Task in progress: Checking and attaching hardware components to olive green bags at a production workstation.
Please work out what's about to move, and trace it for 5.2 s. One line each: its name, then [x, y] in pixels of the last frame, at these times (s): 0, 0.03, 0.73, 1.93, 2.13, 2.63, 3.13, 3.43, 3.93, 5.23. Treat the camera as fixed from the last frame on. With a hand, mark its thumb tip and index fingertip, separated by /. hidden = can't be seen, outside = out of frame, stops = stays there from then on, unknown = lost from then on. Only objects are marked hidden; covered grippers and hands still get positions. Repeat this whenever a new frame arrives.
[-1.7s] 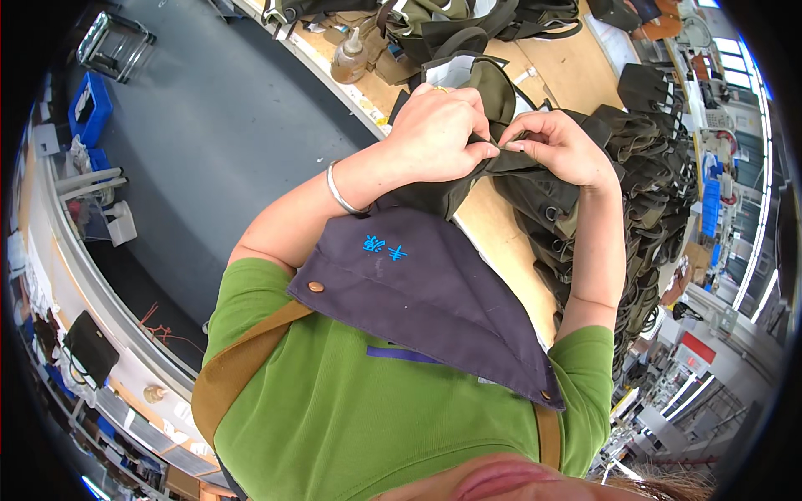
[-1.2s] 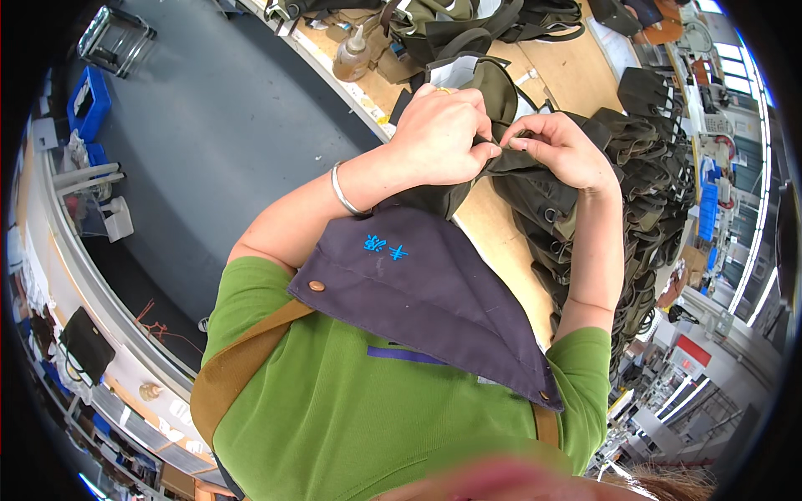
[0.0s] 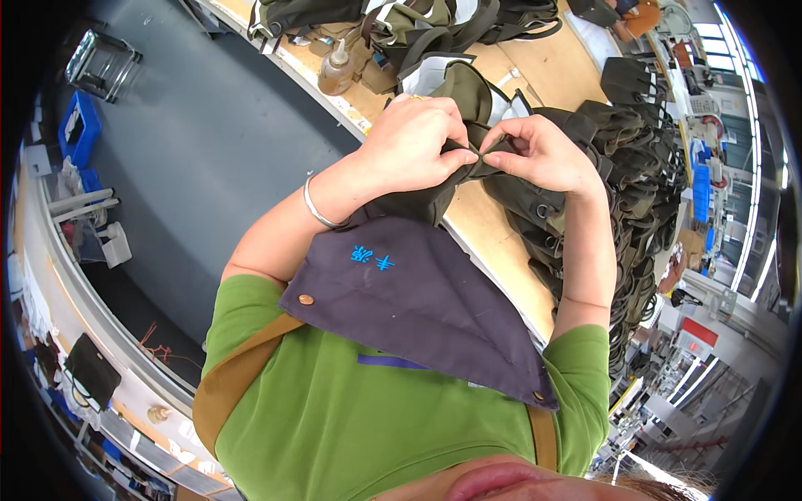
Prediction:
olive green bag with white lining: [466, 169] [467, 169] [462, 172] [473, 162] [485, 156] [481, 150] [478, 153] [481, 152] [483, 148] [459, 137]
left hand: [467, 156]/[458, 147] [467, 156]/[458, 147] [464, 158]/[455, 145] [474, 156]/[470, 146] [475, 160]/[469, 149] [469, 147]/[468, 130] [468, 143]/[465, 126] [470, 141]/[466, 130] [471, 137]/[460, 133] [480, 143]/[471, 130]
right hand: [488, 165]/[485, 156] [487, 165]/[484, 156] [483, 167]/[481, 158] [497, 141]/[489, 135] [497, 138]/[490, 137] [495, 126]/[486, 127] [491, 121]/[488, 128] [491, 120]/[491, 127] [494, 126]/[489, 123] [490, 128]/[492, 129]

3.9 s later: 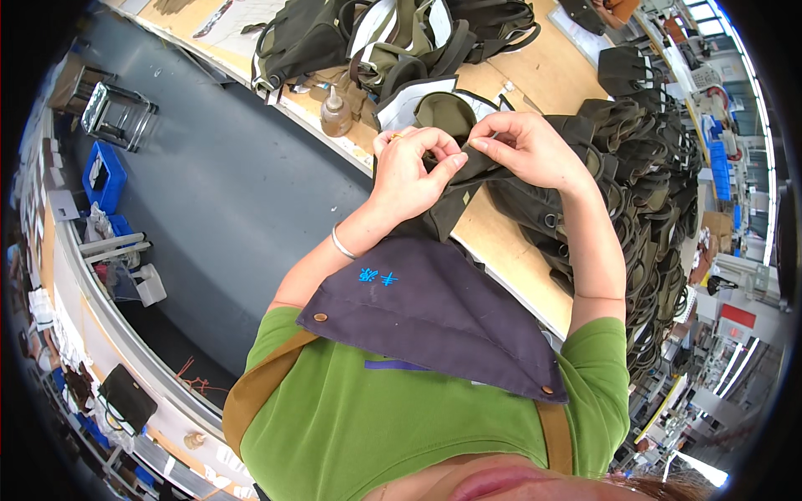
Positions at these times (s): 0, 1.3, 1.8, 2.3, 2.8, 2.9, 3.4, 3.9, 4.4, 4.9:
olive green bag with white lining: [471, 169] [447, 163] [464, 184] [463, 187] [458, 196] [444, 204] [434, 198] [440, 201] stops
left hand: [459, 160]/[449, 158] [466, 164]/[456, 154] [468, 177]/[456, 167] [469, 173]/[460, 162] [471, 175]/[457, 170] [461, 182]/[452, 167] [441, 176]/[442, 166] [462, 175]/[460, 159] [469, 177]/[465, 163] [467, 177]/[462, 168]
right hand: [477, 146]/[474, 144] [476, 149]/[478, 149] [472, 151]/[474, 150] [472, 155]/[472, 155] [469, 157]/[468, 159] [471, 153]/[471, 158] [471, 170]/[467, 159] [479, 163]/[478, 161] stops

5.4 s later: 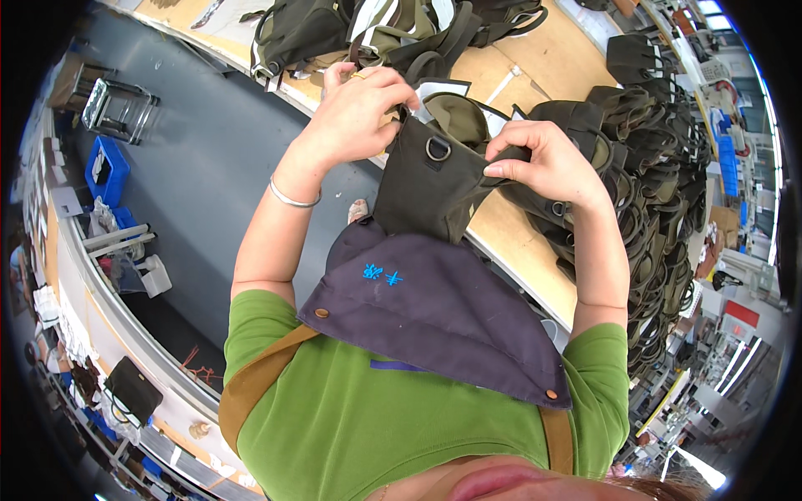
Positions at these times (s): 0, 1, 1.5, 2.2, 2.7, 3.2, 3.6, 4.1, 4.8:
olive green bag with white lining: [439, 169] [476, 160] [477, 148] [481, 189] [480, 189] [477, 195] [477, 177] stops
left hand: [388, 124]/[410, 108] [444, 148]/[457, 147] [442, 198]/[459, 198] [471, 170]/[466, 156] [469, 168]/[465, 150] [477, 180]/[477, 172] [456, 161]/[457, 149] [448, 185]/[462, 164] [465, 157]/[480, 137]
right hand: [490, 175]/[495, 164] [516, 192]/[519, 181] [463, 193]/[462, 185] [502, 176]/[497, 176] [495, 180]/[498, 169] [500, 191]/[480, 177] [498, 161]/[497, 143] [491, 151]/[489, 132] [488, 157]/[490, 154]

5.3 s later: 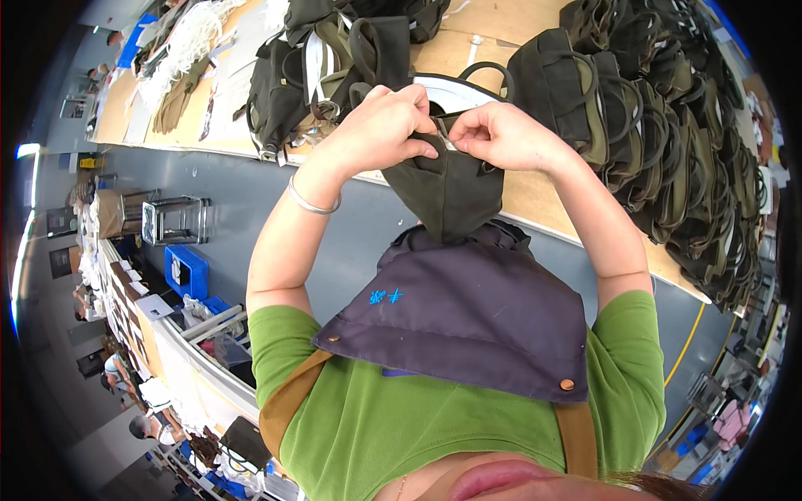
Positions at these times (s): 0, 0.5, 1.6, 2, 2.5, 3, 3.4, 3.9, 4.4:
left hand: [428, 155]/[427, 142] [436, 155]/[427, 141] [434, 159]/[425, 143] [435, 157]/[425, 145] [437, 144]/[428, 138] [445, 135]/[435, 133] [448, 135]/[433, 134] [444, 135]/[436, 132] [438, 136]/[439, 135]
right hand: [464, 146]/[457, 143] [474, 147]/[456, 146] [452, 166]/[458, 160] [452, 165]/[459, 161] [457, 161]/[466, 161] [465, 142]/[462, 144] [465, 145]/[458, 142] [463, 151]/[458, 149] [457, 161]/[461, 156]

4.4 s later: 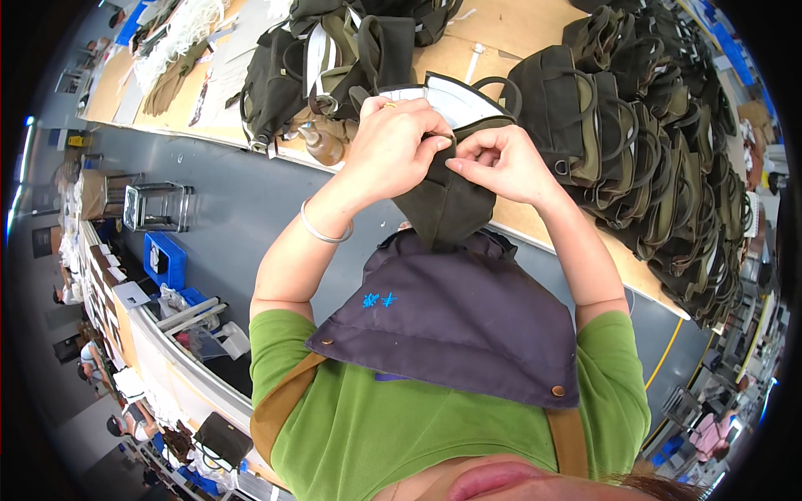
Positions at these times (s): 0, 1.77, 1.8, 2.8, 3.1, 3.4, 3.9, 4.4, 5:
left hand: [438, 140]/[440, 139] [410, 156]/[416, 139] [417, 160]/[423, 145] [421, 156]/[417, 154] [419, 164]/[413, 159] [420, 169]/[419, 157] [424, 173]/[423, 160] [421, 160]/[424, 150] [420, 167]/[429, 153]
right hand: [455, 167]/[459, 162] [469, 184]/[464, 158] [471, 181]/[466, 157] [476, 161]/[464, 149] [474, 165]/[464, 151] [450, 171]/[453, 156] [455, 174]/[462, 162] [447, 170]/[453, 161] [440, 170]/[447, 166]

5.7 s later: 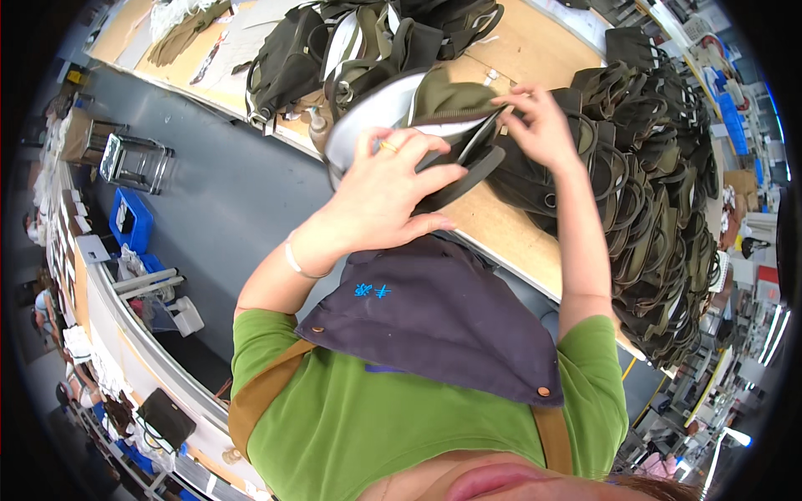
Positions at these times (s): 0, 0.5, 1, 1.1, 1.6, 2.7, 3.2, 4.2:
olive green bag with white lining: [426, 125] [429, 155] [452, 145] [447, 150] [445, 142] [454, 140] [445, 151] [434, 186]
left hand: [436, 212]/[451, 166] [414, 215]/[431, 193] [457, 215]/[477, 205] [462, 219]/[482, 207] [439, 180]/[442, 151] [455, 189]/[457, 173] [452, 185]/[454, 175] [450, 168]/[442, 155]
right hand: [499, 122]/[500, 105] [499, 127]/[484, 111] [520, 109]/[505, 93] [481, 126]/[465, 115] [465, 165]/[460, 156] [467, 165]/[475, 171] [467, 146]/[467, 150] [476, 151]/[457, 146]

